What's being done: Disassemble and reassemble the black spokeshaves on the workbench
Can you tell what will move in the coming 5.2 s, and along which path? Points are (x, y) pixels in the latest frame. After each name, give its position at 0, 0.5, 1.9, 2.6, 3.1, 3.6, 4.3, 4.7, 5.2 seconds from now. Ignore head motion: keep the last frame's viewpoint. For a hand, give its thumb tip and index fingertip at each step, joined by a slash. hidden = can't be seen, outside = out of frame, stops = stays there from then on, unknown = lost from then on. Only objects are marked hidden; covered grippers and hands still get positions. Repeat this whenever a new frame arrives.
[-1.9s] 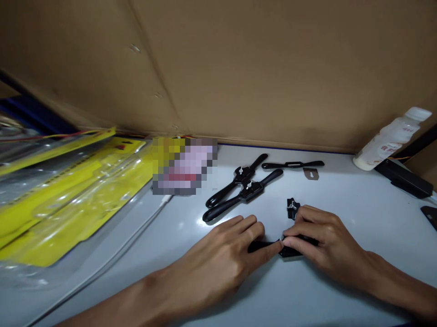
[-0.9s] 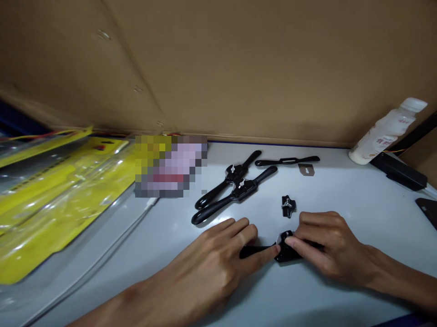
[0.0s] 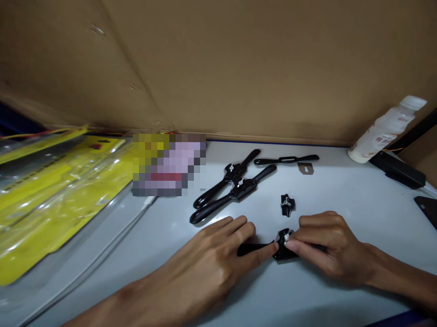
black spokeshave: (285, 246) (287, 246) (283, 247) (283, 238) stops
left hand: (242, 252)/(279, 245) (235, 250)/(277, 237) (243, 250)/(273, 239) (245, 245)/(272, 233) (235, 246)/(270, 231) (236, 244)/(267, 231) (236, 242)/(269, 229) (238, 244)/(272, 231) (244, 246)/(270, 233)
right hand: (286, 238)/(293, 256) (291, 223)/(304, 247) (289, 256)/(281, 252) (296, 228)/(293, 235) (301, 245)/(300, 242) (299, 241)/(299, 241) (294, 231)/(284, 231) (286, 234)/(285, 234) (287, 238)/(289, 229)

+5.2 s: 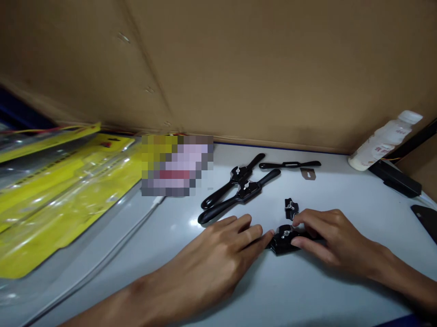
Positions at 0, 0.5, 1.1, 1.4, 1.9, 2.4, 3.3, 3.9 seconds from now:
black spokeshave: (284, 241) (281, 248) (272, 262) (271, 259) (262, 209) (260, 208) (258, 197) (258, 197)
black spokeshave body: (291, 164) (291, 164) (291, 164) (291, 164) (292, 166) (307, 173) (279, 237) (275, 237)
slotted steel blade: (308, 174) (308, 174) (308, 174) (308, 174) (308, 174) (315, 186) (326, 186) (319, 190)
left hand: (250, 248)/(275, 235) (250, 256)/(276, 242) (241, 265)/(243, 277) (243, 260)/(241, 274) (247, 219)/(244, 224) (246, 217)/(243, 218) (258, 236)/(262, 238) (262, 242)/(248, 247)
right hand: (292, 241)/(292, 232) (285, 235)/(294, 245) (312, 190)/(299, 182) (299, 211)/(296, 213) (310, 176)/(305, 163) (320, 186)/(316, 183) (311, 241)/(297, 236) (319, 194)/(316, 180)

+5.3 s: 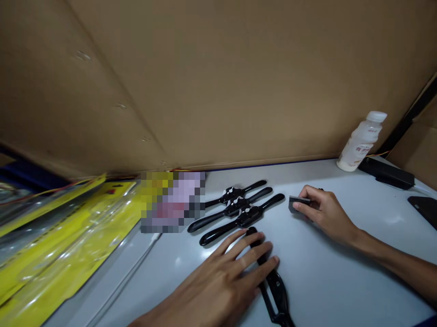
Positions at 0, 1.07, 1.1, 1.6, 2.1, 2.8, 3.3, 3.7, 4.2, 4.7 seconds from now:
black spokeshave body: (275, 291) (277, 265) (276, 265) (273, 270) (280, 276) (273, 274) (273, 273) (276, 279) stops
slotted steel blade: (298, 204) (283, 228) (281, 230) (288, 213) (300, 199) (291, 217) (290, 217) (287, 224) (283, 231) (277, 241)
left hand: (249, 280)/(281, 262) (256, 272)/(256, 274) (255, 272)/(256, 275) (256, 289)/(276, 271) (238, 279)/(277, 250) (261, 273)/(249, 282) (261, 278)/(250, 287) (266, 283)/(248, 290) (266, 286)/(250, 290) (268, 287)/(250, 291)
right hand: (293, 202)/(303, 208) (283, 224)/(290, 224) (282, 225)/(290, 225) (291, 213)/(286, 199) (299, 202)/(296, 188) (290, 219)/(287, 204) (290, 221)/(287, 207) (288, 226)/(285, 214) (286, 231)/(283, 220) (281, 240)/(275, 225)

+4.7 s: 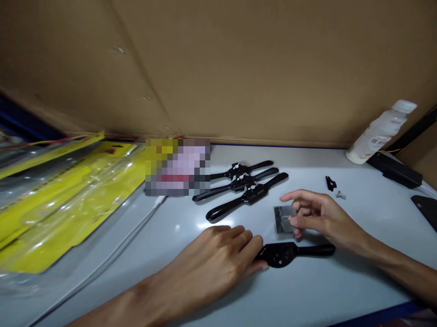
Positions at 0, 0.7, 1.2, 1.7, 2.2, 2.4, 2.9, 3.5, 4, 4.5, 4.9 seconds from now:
black spokeshave body: (279, 254) (283, 265) (283, 269) (283, 270) (279, 263) (279, 263) (281, 270) (280, 269) (280, 264) stops
slotted steel blade: (285, 220) (300, 189) (297, 193) (291, 201) (291, 207) (287, 222) (281, 251) (280, 260) (279, 255) stops
left hand: (271, 260)/(251, 262) (256, 270)/(269, 281) (242, 269)/(290, 245) (252, 270)/(290, 247) (264, 263)/(266, 253) (270, 271)/(252, 258) (267, 279)/(250, 256) (269, 283)/(248, 258) (275, 272)/(248, 256) (275, 275)/(255, 258) (263, 270)/(258, 253)
right hand: (287, 220)/(281, 205) (301, 191)/(301, 181) (300, 193)/(299, 183) (294, 200)/(291, 191) (294, 204)/(290, 195) (289, 219)/(286, 210) (282, 240)/(272, 238) (281, 288)/(269, 256) (283, 277)/(276, 258) (279, 290)/(272, 246) (333, 165)/(330, 175)

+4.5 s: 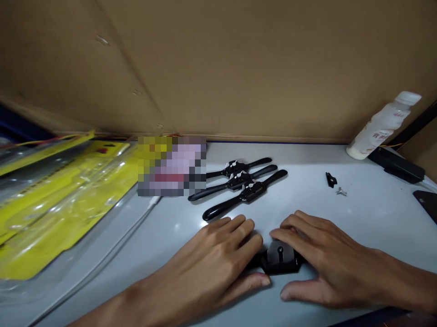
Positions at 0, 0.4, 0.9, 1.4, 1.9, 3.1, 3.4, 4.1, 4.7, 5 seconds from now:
slotted steel blade: (280, 254) (280, 255) (280, 255) (282, 254) (291, 251) (290, 249) (291, 248) hidden hidden hidden
black blade cap: (331, 180) (331, 180) (327, 182) (288, 234) (280, 255) (280, 256) stops
silver thumb screw: (341, 192) (341, 192) (341, 192) (341, 192) (341, 192) (327, 202) (324, 204) (296, 237) (278, 246) (276, 246)
left hand: (275, 275)/(255, 258) (264, 269)/(258, 252) (270, 266)/(256, 260) (270, 269)/(253, 259) (271, 267)/(254, 260) (259, 256)/(269, 260) (258, 252)/(267, 260) (273, 273)/(278, 244) (273, 267)/(272, 252) (274, 269)/(272, 251)
right hand: (280, 290)/(272, 245) (334, 160)/(332, 171) (326, 181)/(333, 182) (293, 227)/(292, 233) (327, 178)/(323, 184) (330, 205)/(331, 205) (327, 207)/(332, 211) (291, 241)/(294, 247) (277, 247)/(277, 255) (277, 247)/(276, 257)

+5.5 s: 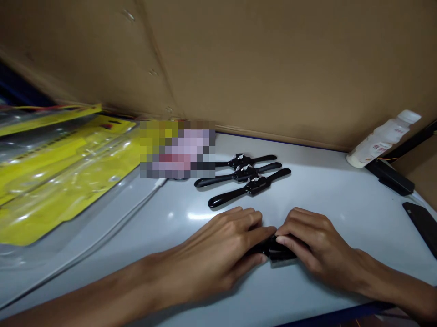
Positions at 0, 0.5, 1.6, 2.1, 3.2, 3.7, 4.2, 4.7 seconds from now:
silver thumb screw: (275, 236) (275, 240) (280, 238) (282, 241) stops
left hand: (261, 250)/(269, 245) (259, 253)/(271, 250) (264, 247)/(266, 256) (263, 248)/(267, 255) (262, 246)/(270, 253) (262, 247)/(276, 246) (261, 247)/(278, 244) (262, 247)/(270, 253)
right hand: (277, 237)/(277, 249) (278, 238)/(280, 252) (285, 232)/(294, 252) (281, 236)/(285, 250) (290, 226)/(304, 250) stops

